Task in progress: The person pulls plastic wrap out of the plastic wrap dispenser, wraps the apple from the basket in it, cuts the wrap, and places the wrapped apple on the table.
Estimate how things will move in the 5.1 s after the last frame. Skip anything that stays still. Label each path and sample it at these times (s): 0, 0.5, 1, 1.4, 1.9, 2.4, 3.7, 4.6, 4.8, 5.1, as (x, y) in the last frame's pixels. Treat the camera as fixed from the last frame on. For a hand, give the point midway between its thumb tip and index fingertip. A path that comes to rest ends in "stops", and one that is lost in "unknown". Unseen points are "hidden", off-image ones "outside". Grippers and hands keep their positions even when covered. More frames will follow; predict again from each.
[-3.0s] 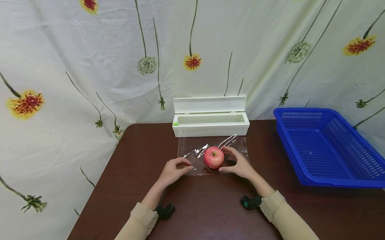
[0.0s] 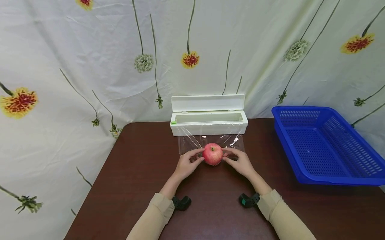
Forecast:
red apple: (212, 154) (211, 151) (210, 148) (210, 145) (210, 144) (210, 142) (210, 146) (211, 148) stops
left hand: (197, 154) (195, 149) (194, 146) (195, 146) (197, 147) stops
right hand: (215, 153) (213, 149) (212, 144) (212, 142) (212, 144) (210, 144) stops

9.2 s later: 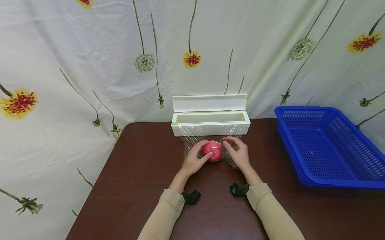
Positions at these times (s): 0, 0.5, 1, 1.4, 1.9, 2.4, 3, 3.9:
right hand: (216, 141) (209, 147) (207, 149) stops

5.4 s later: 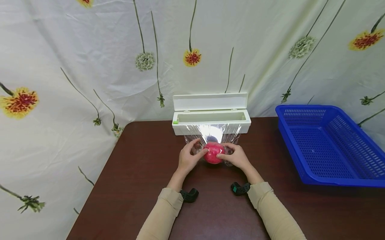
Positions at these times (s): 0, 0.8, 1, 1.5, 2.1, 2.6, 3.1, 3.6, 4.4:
left hand: (197, 144) (205, 152) (205, 151) (205, 150) (202, 149) (202, 147) stops

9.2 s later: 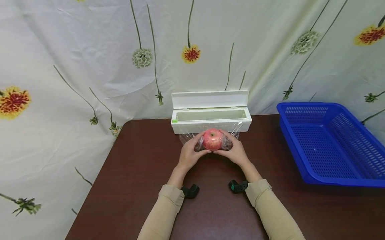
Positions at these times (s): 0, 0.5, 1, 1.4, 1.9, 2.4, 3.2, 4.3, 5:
red apple: (212, 139) (212, 140) (211, 140) (211, 141) (211, 141) (211, 139) (212, 136) (211, 132) (210, 131)
left hand: (200, 141) (199, 142) (199, 142) (198, 143) (198, 142) (199, 141) (199, 138) (198, 134) (194, 129)
right hand: (209, 140) (209, 141) (209, 142) (209, 143) (209, 144) (210, 142) (210, 137) (209, 133) (208, 132)

